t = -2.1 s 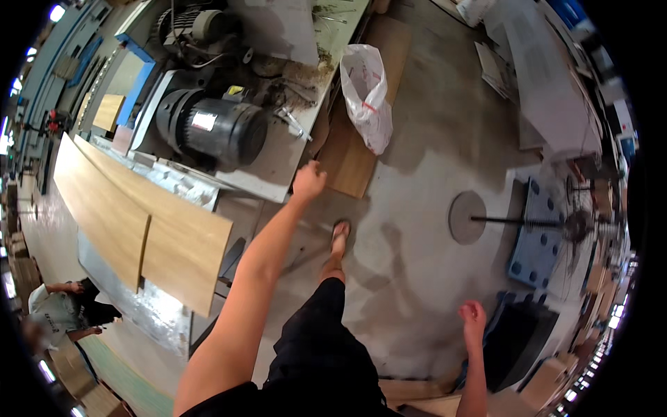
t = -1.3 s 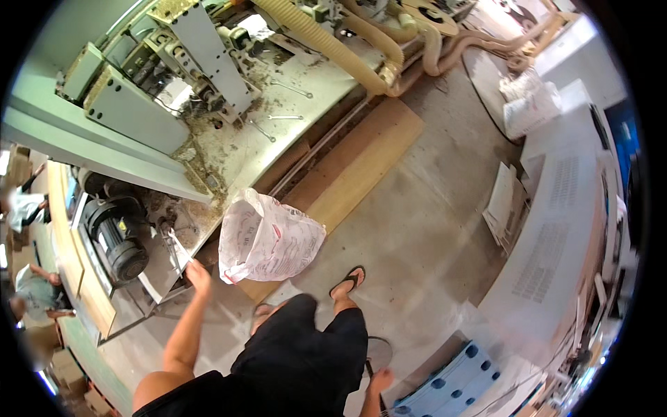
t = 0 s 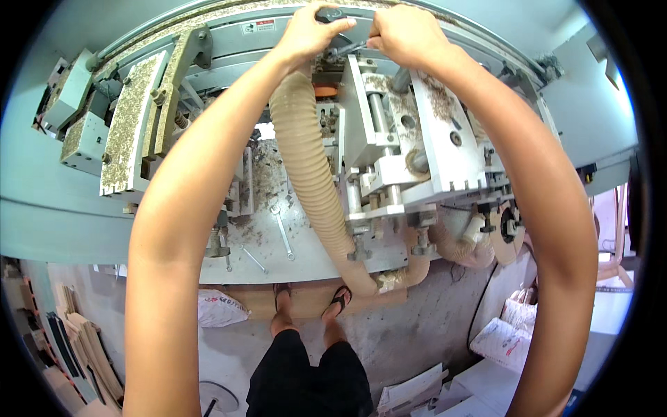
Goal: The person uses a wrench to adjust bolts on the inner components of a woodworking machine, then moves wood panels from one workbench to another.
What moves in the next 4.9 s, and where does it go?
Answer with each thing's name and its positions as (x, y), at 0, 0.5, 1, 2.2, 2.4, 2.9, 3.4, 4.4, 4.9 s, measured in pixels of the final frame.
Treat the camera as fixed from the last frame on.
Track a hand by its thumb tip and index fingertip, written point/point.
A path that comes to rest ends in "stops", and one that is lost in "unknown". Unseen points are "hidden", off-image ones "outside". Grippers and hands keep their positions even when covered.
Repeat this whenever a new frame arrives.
silver combination wrench: (356, 46) (356, 39) (363, 40) (363, 31) (364, 29) (360, 31) (360, 34) (359, 41) (420, 59)
left hand: (353, 23)/(338, 9) (361, 24)/(353, 20) (346, 34)/(349, 21) (360, 23)/(348, 16) (354, 22)/(349, 18) (357, 23)/(351, 25) (354, 14)/(348, 18) (354, 10)/(348, 11) (328, 16)/(304, 8)
right hand: (375, 42)/(386, 36) (373, 35)/(375, 28) (369, 45)/(396, 33) (369, 32)/(386, 17) (371, 32)/(388, 18) (368, 35)/(393, 24) (374, 29)/(387, 29) (363, 41)/(383, 36) (374, 34)/(393, 28)

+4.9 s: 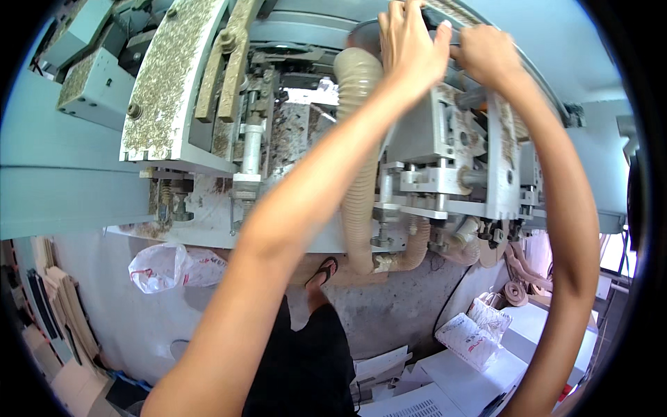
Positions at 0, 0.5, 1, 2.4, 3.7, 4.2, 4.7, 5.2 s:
silver combination wrench: (496, 95) (548, 161) (558, 175) (493, 91) (454, 30) (450, 25) hidden hidden
left hand: (434, 22)/(414, 3) (326, 107)/(322, 94) (332, 92)/(324, 64) (360, 22)/(356, 11) (440, 13)/(432, 16) stops
right hand: (459, 51)/(477, 52) (536, 187)/(528, 197) (534, 175)/(521, 199) (512, 109)/(510, 96) (456, 40)/(454, 33) (450, 34)/(449, 28) (455, 39)/(458, 35) (464, 46)/(464, 43)

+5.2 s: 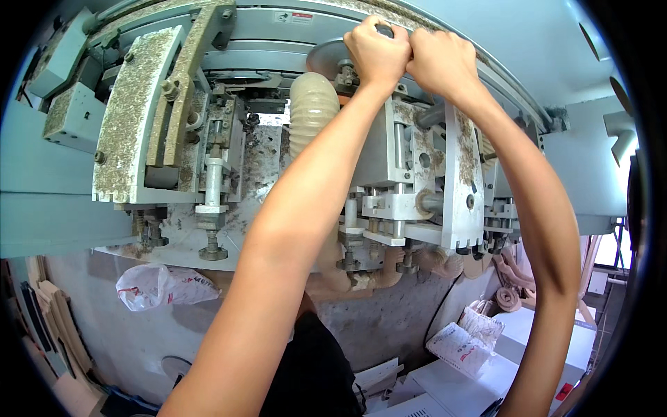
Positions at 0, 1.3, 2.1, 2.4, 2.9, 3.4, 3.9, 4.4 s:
silver combination wrench: hidden (520, 195) (524, 198) (521, 199) (521, 197) (489, 177) (406, 66) (401, 65)
black star-shaped adjustment knob: (384, 30) (385, 38) (385, 38) (385, 38) (385, 38) (385, 38) (388, 46) hidden
left hand: (395, 25)/(389, 32) (281, 152)/(279, 140) (295, 127)/(288, 100) (296, 121)/(285, 88) (288, 117)/(281, 82) (263, 107)/(269, 93) (413, 40)/(402, 48) (406, 35)/(400, 43)
right hand: (423, 60)/(424, 56) (494, 214)/(494, 203) (499, 207)/(497, 208) (498, 207)/(498, 207) (496, 205)/(495, 207) (486, 195)/(492, 179) (426, 74)/(430, 68) (420, 64)/(423, 58)

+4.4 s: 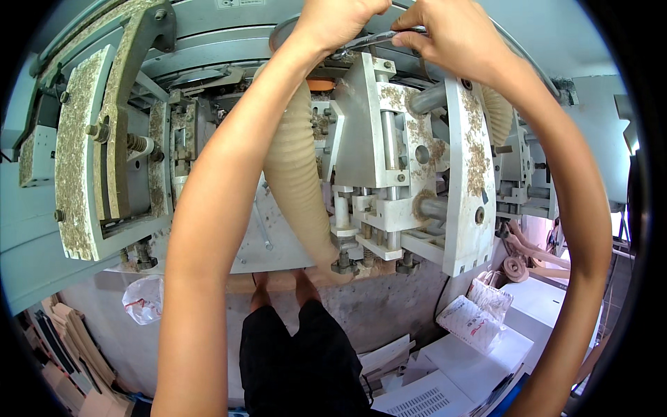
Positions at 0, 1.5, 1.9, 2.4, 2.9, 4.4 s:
silver combination wrench: (384, 38) hidden hidden hidden hidden (555, 235)
left hand: outside/(379, 10) outside outside outside outside (264, 123)/(253, 93)
right hand: (409, 35)/(413, 27) (393, 19)/(399, 10) (396, 36)/(407, 22) (410, 38)/(409, 32) (410, 44)/(415, 47) (526, 233)/(510, 254)

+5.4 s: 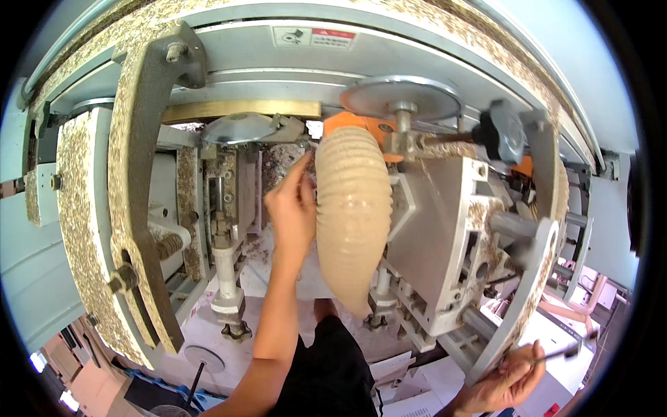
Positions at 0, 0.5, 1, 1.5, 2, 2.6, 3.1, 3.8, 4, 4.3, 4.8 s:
silver combination wrench: (549, 357) (525, 189) (492, 161) (498, 159) (497, 148) (492, 135) (494, 130) (497, 136) (489, 148) (521, 200) (551, 286)
black star-shaped adjustment knob: (503, 132) (503, 132) (496, 109) (495, 109) (489, 100) (492, 105) (481, 88) (483, 88) (486, 89) (490, 95) (501, 104)
left hand: (301, 180)/(303, 151) (527, 160)/(514, 125) (503, 160)/(508, 138) (487, 167)/(505, 136) (484, 149)/(503, 123) (504, 154)/(511, 133) (508, 110)/(504, 102) (506, 120)/(506, 109) (513, 118)/(505, 106) (529, 108)/(507, 99) (529, 114)/(514, 112)
right hand: (529, 361)/(536, 343) (553, 203)/(557, 182) (523, 178)/(525, 168) (519, 176)/(521, 166) (517, 164)/(524, 153) (509, 150)/(527, 139) (507, 147)/(530, 139) (509, 156)/(533, 149) (506, 161)/(528, 152) (503, 165)/(518, 156) (512, 161)/(524, 160)

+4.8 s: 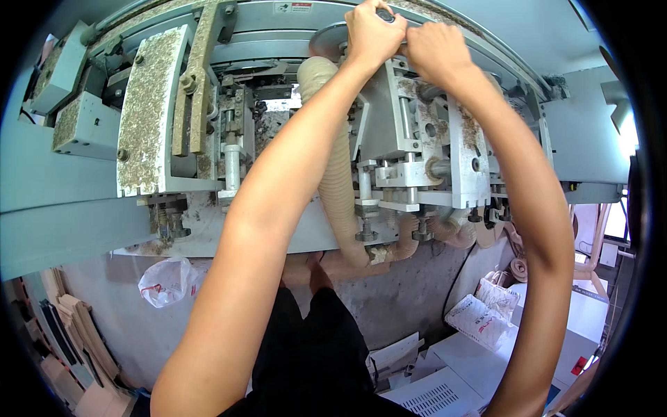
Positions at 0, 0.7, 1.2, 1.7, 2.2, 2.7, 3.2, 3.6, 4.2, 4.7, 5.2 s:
silver combination wrench: (474, 98) (541, 174) (529, 190) (527, 177) (527, 173) (528, 179) (530, 172) (502, 68) (511, 94) (435, 6) (373, 198)
black star-shaped adjustment knob: (385, 15) (395, 29) stops
left hand: (399, 12)/(391, 14) (296, 168)/(293, 160) (305, 133)/(296, 125) (301, 111)/(291, 84) (296, 105)/(287, 70) (297, 101)/(289, 69) (293, 139)/(290, 128) (277, 212)/(275, 202) (460, 95)/(450, 58) outside (330, 60)/(368, 112)
right hand: (412, 46)/(423, 47) (518, 183)/(501, 181) (511, 186)/(497, 193) (512, 175)/(497, 194) (509, 171)/(496, 188) (512, 180)/(498, 188) (509, 169)/(503, 178) (490, 72)/(480, 82) (506, 102)/(496, 100) (487, 80)/(475, 75) (453, 70)/(447, 71)

